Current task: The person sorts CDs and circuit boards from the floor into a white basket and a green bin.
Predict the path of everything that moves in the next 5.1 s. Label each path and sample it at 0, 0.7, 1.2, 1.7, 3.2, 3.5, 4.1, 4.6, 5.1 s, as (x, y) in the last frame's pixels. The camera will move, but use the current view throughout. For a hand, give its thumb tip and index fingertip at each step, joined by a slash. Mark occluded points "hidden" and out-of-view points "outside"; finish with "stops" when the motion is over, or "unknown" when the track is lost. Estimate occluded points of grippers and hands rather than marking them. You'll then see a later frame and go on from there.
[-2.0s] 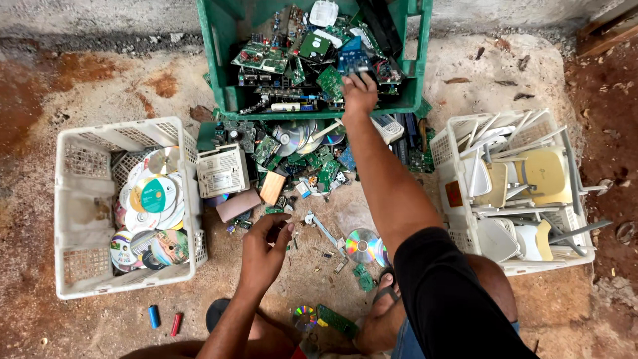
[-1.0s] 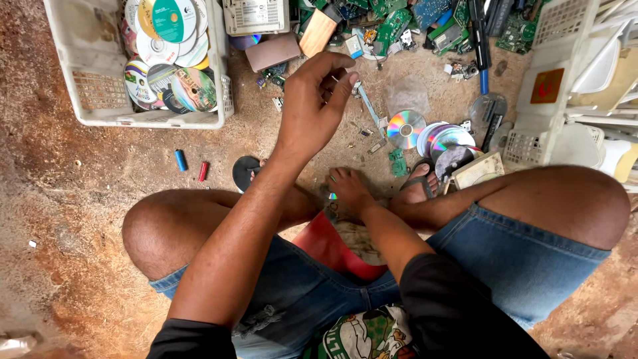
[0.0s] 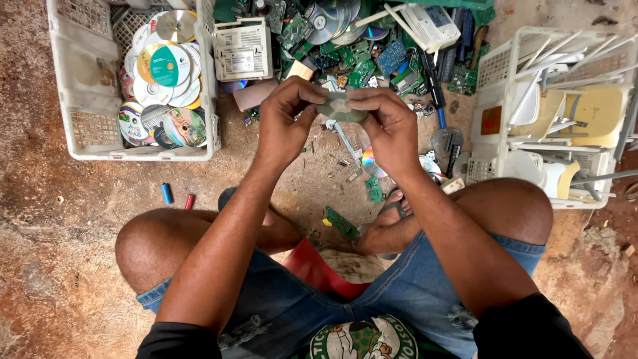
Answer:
small blue mini CD: (340, 109) (328, 82) (121, 105) (166, 104) stops
white CD-R with orange logo: (375, 162) (375, 162) (375, 162) (375, 162) (374, 135) (359, 98) (347, 105) (353, 104) (352, 88)
left hand: (318, 102)/(321, 101) (310, 92)/(311, 81) (125, 115)/(109, 117) (145, 111)/(134, 109) (344, 118)/(350, 109) (324, 100)/(314, 83) (320, 103)/(324, 91) (322, 107)/(323, 102) (324, 91)/(323, 82)
right hand: (355, 108)/(351, 104) (356, 100)/(355, 79) (338, 154)/(335, 148) (344, 163)/(339, 156) (368, 147)/(377, 141) (382, 100)/(385, 93) (381, 114)/(371, 96) (374, 106)/(372, 102) (382, 92)/(392, 72)

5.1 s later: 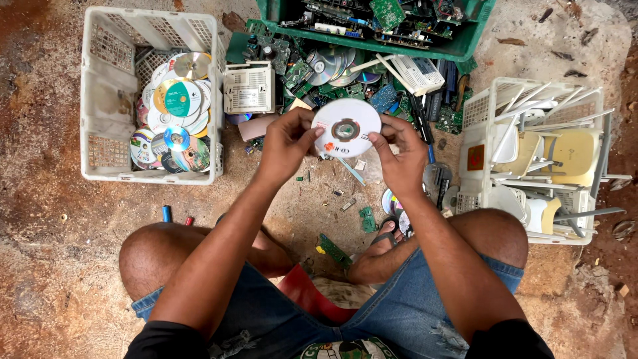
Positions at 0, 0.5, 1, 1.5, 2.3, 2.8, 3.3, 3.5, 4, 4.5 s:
white CD-R with orange logo: (346, 129) (332, 118) (191, 134) (189, 148) (183, 150) stops
blue NONSTOP CD: hidden hidden hidden hidden (411, 199) (393, 183) (365, 155) (363, 148) (355, 147) (356, 141)
left hand: (322, 130)/(322, 123) (310, 122)/(305, 119) (195, 148)/(192, 153) (190, 123)/(194, 142) (329, 141)/(329, 135) (333, 140)/(328, 133) (339, 149)/(341, 137) (337, 141)/(339, 130) (329, 138)/(332, 122) (329, 135)/(331, 119)
right hand: (373, 133)/(382, 117) (370, 133)/(374, 114) (372, 157)/(368, 148) (383, 184)/(389, 169) (405, 203)/(422, 192) (401, 171)/(404, 169) (391, 159)/(394, 142) (390, 152)/(393, 135) (385, 148)/(387, 133) (385, 142)/(387, 127)

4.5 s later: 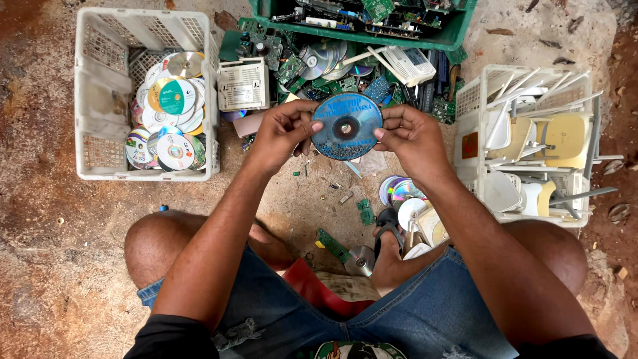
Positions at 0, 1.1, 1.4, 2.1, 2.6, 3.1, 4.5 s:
blue NONSTOP CD: (346, 127) (344, 107) (343, 107) (181, 135) (165, 118) (174, 116) (174, 116)
left hand: (319, 125)/(321, 109) (314, 115)/(313, 108) (314, 115)/(314, 107) (193, 148)/(191, 152) (184, 126)/(179, 144) (269, 70)/(255, 65) (342, 139)/(348, 135)
right hand: (376, 131)/(378, 116) (382, 115)/(381, 111) (376, 120)/(380, 111) (394, 163)/(395, 158) (407, 166)/(408, 161) (400, 200)/(429, 173) (394, 143)/(394, 130)

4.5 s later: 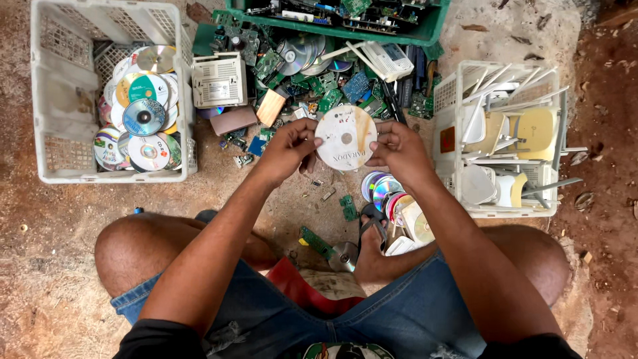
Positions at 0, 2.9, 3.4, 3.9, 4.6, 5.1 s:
stained white PARADOX CD: (346, 138) (143, 112) (143, 115) (136, 111) stops
left hand: (318, 140)/(324, 136) (132, 131)/(135, 132) (137, 128)/(132, 138) (138, 45)/(132, 42) (329, 134)/(329, 130) (351, 146)/(351, 141)

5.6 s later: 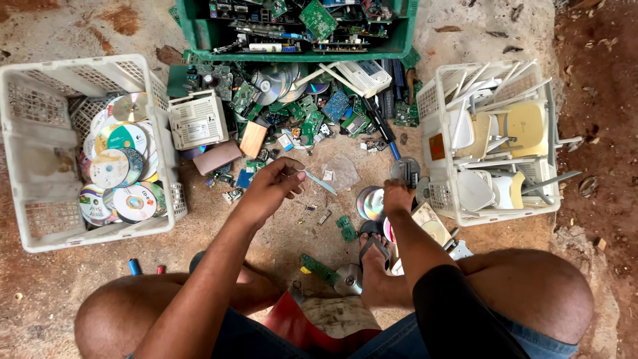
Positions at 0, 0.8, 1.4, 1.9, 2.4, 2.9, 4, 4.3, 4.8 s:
white CD-R with orange logo: (381, 202) (301, 188) (312, 150) (313, 151) (317, 153) (315, 175) (316, 181) (309, 145) (158, 166)
left hand: (303, 175)/(303, 170) (280, 168)/(279, 163) (280, 158)/(271, 155) (283, 160)/(269, 151) (290, 162)/(290, 154) (289, 160)/(295, 158) (289, 164)/(299, 172) (286, 159)/(283, 146) (178, 177)/(170, 182)
right hand: (391, 190)/(388, 189) (313, 205)/(305, 190) (336, 163)/(355, 163) (333, 164)/(346, 141) (336, 163)/(342, 148) (331, 165)/(334, 168) (332, 167)/(331, 170) (332, 163)/(335, 143) (342, 188)/(336, 179)

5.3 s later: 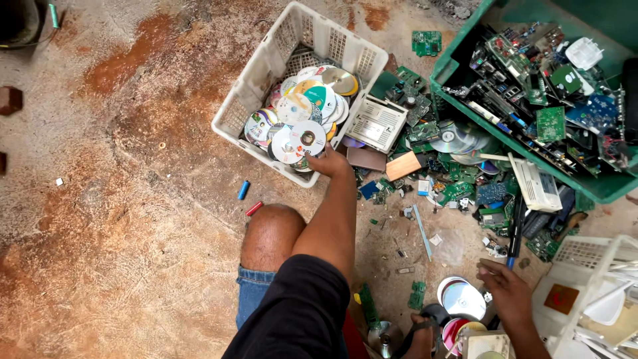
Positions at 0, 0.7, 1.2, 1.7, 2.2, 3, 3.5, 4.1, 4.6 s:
pale blue IPC BOARD CD: (464, 301) (464, 301) (463, 293) (458, 293) (540, 298) (560, 275) (567, 254) (564, 257) (576, 278)
left hand: (326, 144)/(304, 152) (480, 257)/(483, 248) (456, 216)/(452, 212) (461, 207)/(455, 204) (487, 269)/(489, 262) (495, 228)/(495, 232) (492, 217)/(498, 209) (496, 221)/(501, 212) (502, 231)/(494, 232)
right hand: (481, 270)/(480, 262) (443, 302)/(471, 286) (469, 294)/(473, 290) (474, 300)/(477, 296) (530, 286)/(538, 272) (535, 265)/(549, 258) (528, 267)/(530, 253) (525, 260)/(534, 255) (549, 267)/(555, 293)

